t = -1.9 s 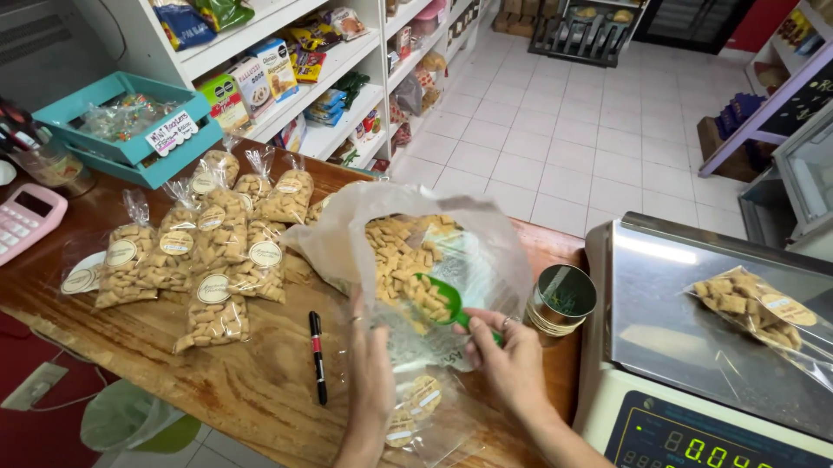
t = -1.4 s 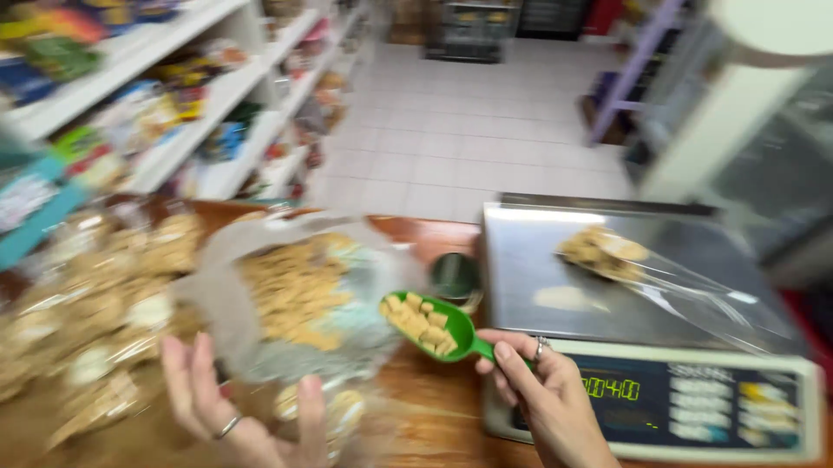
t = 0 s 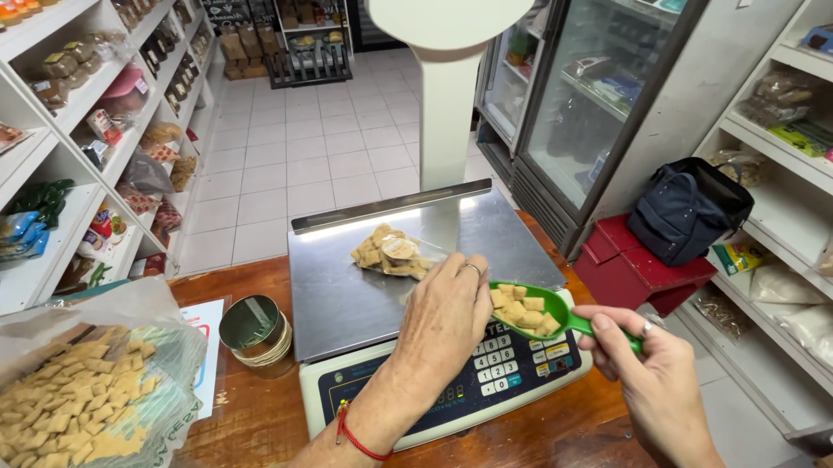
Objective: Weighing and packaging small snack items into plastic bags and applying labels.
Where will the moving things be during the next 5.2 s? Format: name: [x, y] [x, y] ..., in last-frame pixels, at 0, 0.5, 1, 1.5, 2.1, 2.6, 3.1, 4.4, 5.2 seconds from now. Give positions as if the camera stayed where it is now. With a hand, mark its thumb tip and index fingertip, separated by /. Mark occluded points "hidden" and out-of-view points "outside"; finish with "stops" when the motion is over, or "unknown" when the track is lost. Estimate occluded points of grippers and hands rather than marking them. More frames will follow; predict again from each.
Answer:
green plastic scoop: [539, 312] [484, 253] [448, 228] [393, 295] hidden hidden [78, 367] [371, 397] [533, 311]
large translucent bag of cereal squares: [88, 383] [88, 383] [88, 383] [88, 383] [98, 395] [100, 410] [122, 408] [88, 398] [88, 398]
small clear labeled bag of cereal: [397, 255] [374, 249] [361, 248] [378, 266] [378, 266] [378, 266] [378, 266] [378, 266] [406, 259]
left hand: [484, 284]/[480, 278] [461, 229]/[456, 238] [429, 204]/[426, 213] outside outside outside outside [171, 447]/[103, 401] [473, 312]/[477, 304]
right hand: [602, 322]/[578, 316] [499, 240]/[499, 239] [453, 202]/[464, 206] [474, 335]/[460, 302] [27, 416]/outside [11, 425]/outside [110, 388]/[81, 368] [448, 405]/[430, 393] [591, 316]/[571, 309]

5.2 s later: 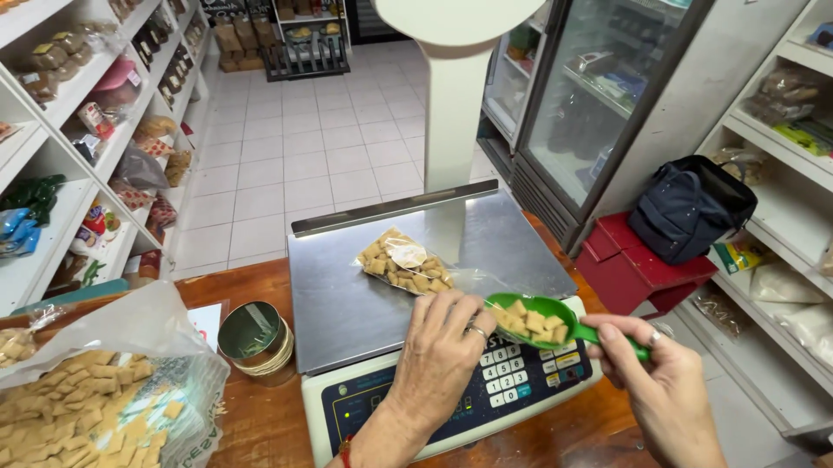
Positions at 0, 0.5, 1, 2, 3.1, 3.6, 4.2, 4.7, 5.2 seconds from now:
green plastic scoop: [544, 324] [498, 270] [484, 306] [62, 397] [47, 421] [104, 384] [132, 422] [229, 425] [616, 383]
large translucent bag of cereal squares: [98, 387] [98, 387] [98, 387] [121, 406] [136, 409] [120, 406] [127, 405] [89, 405] [89, 405]
left hand: [482, 327]/[487, 318] [453, 299]/[458, 294] outside outside outside outside outside outside [488, 370]/[509, 329]
right hand: [606, 331]/[584, 323] [544, 290]/[533, 266] [564, 353]/[553, 318] [130, 400]/[58, 390] [112, 412]/[52, 407] [160, 420]/[127, 397] [186, 431]/[179, 422] [312, 423]/[294, 416] [712, 414]/[679, 399]

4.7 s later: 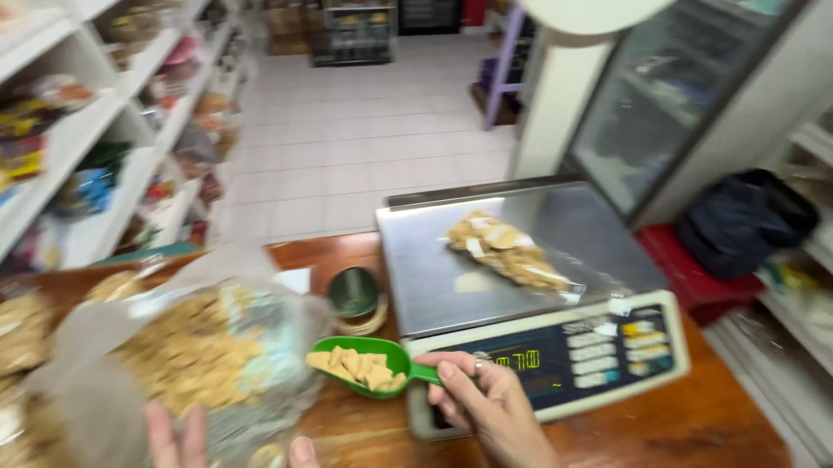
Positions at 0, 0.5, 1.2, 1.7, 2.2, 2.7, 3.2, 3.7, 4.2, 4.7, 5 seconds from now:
green plastic scoop: [371, 365] [728, 372] [613, 252] [667, 222] [704, 249] [274, 358] [207, 332] [201, 387] [170, 395] [254, 354] [248, 391]
large translucent bag of cereal squares: [189, 354] [189, 354] [189, 354] [189, 354] [189, 354] [189, 354] [242, 357] [260, 365] [252, 359] [252, 360] [243, 349]
small clear labeled bag of cereal: [510, 254] [510, 254] [491, 243] [490, 237] [519, 244] stops
left hand: [214, 428]/[177, 407] [627, 338]/[655, 301] [611, 270]/[606, 278] [604, 250]/[605, 253] [389, 404]/[371, 383] [208, 465]/[146, 443] outside/[170, 453] outside outside/[147, 459] outside/[140, 443] [155, 460]/[169, 412]
right hand: [449, 372]/[425, 365] outside/[800, 392] [670, 244]/[647, 241] [714, 213]/[700, 203] [782, 294]/[765, 269] [332, 396]/[299, 368] [214, 348]/[202, 335] [261, 363]/[208, 357] [215, 384]/[191, 383] [300, 381]/[282, 361] [292, 405]/[284, 391]

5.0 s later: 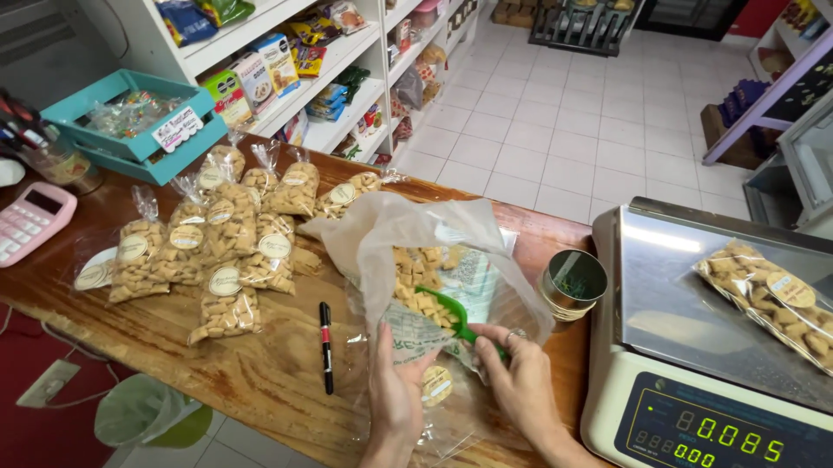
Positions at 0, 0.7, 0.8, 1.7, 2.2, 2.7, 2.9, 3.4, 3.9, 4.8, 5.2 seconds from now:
green plastic scoop: [445, 315] [712, 456] outside outside outside outside outside outside outside [486, 309] [482, 344]
large translucent bag of cereal squares: [427, 276] [379, 267] [379, 267] [379, 267] [379, 267] [379, 267] [379, 267] [379, 267] [379, 267] [433, 298] [438, 302]
small clear labeled bag of cereal: [773, 296] [773, 296] [773, 296] [790, 316] [758, 276] [783, 304] stops
left hand: [379, 332]/[388, 299] [462, 389]/[435, 343] [610, 419]/[595, 358] outside outside outside [813, 424]/outside [549, 439]/[549, 412] [375, 366]/[359, 346] [370, 379]/[364, 357] [378, 377]/[375, 352]
right hand: [480, 347]/[472, 331] outside outside outside outside outside outside outside outside [504, 369]/[504, 337] [510, 405]/[508, 374]

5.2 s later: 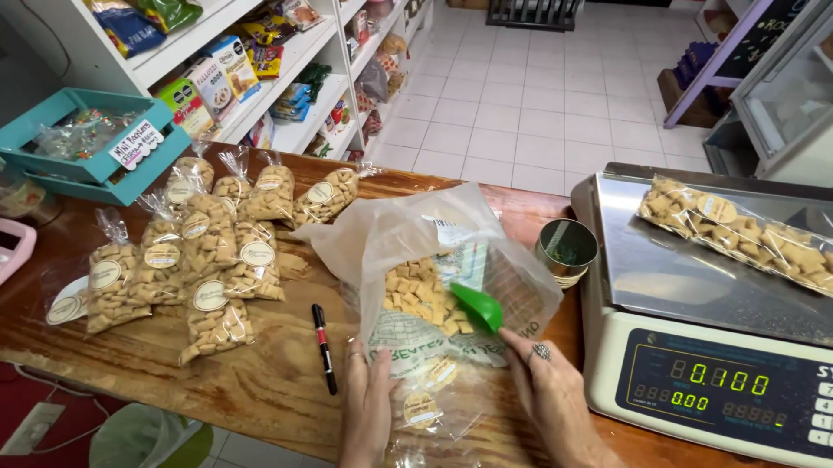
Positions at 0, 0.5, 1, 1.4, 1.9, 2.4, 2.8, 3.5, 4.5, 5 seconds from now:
green plastic scoop: [478, 307] [484, 310] [541, 325] outside outside outside outside outside outside [787, 343]
large translucent bag of cereal squares: [429, 279] [428, 267] [405, 267] stops
small clear labeled bag of cereal: [737, 230] [737, 230] [737, 230] [737, 230] [761, 231] [741, 217] [722, 226] [745, 233] [737, 228] [737, 228]
left hand: [380, 352]/[375, 331] [394, 329]/[377, 320] [380, 367]/[331, 353] [703, 362]/[714, 337] outside outside [802, 238]/[802, 199] [830, 236]/outside outside [569, 373]/[574, 326]
right hand: [510, 360]/[506, 332] [526, 353]/[518, 332] [614, 381]/[593, 360] outside outside outside outside outside outside outside

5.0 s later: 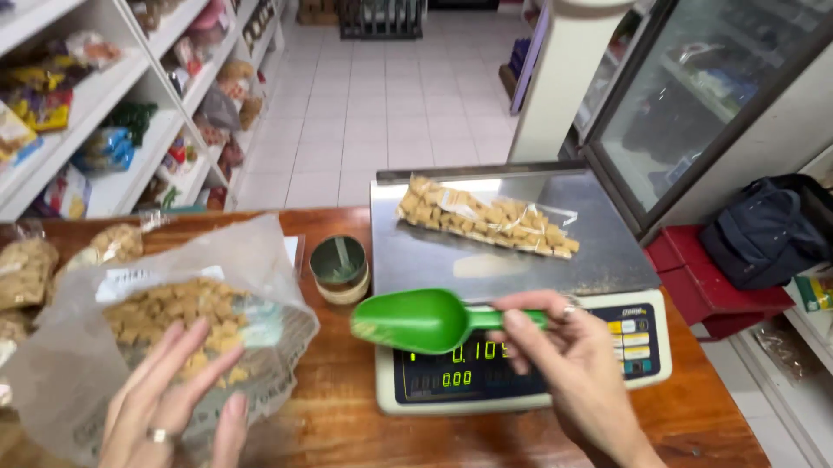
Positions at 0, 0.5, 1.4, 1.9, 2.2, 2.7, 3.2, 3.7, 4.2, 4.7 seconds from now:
green plastic scoop: [419, 321] [641, 244] [319, 345] [195, 335] [143, 303] [90, 324] [77, 354] [88, 336] [126, 322] [165, 309]
large translucent bag of cereal squares: [169, 335] [169, 335] [169, 335] [214, 340] [198, 315] [176, 313] [175, 346] [178, 331] [202, 324] [198, 327]
left hand: [234, 411]/[230, 363] [452, 302]/[463, 262] [378, 396]/[385, 377] [55, 462]/[35, 419] [7, 439]/[18, 384] outside outside outside [44, 451]/[34, 415] [35, 461]/[29, 411]
right hand: [520, 323]/[506, 307] [717, 245]/[711, 239] [412, 345]/[392, 333] [248, 379]/[236, 344] [225, 335]/[181, 314] [160, 330]/[142, 324] [108, 346]/[82, 336] [132, 354]/[130, 346] [181, 334]/[163, 318] [192, 324]/[170, 305]

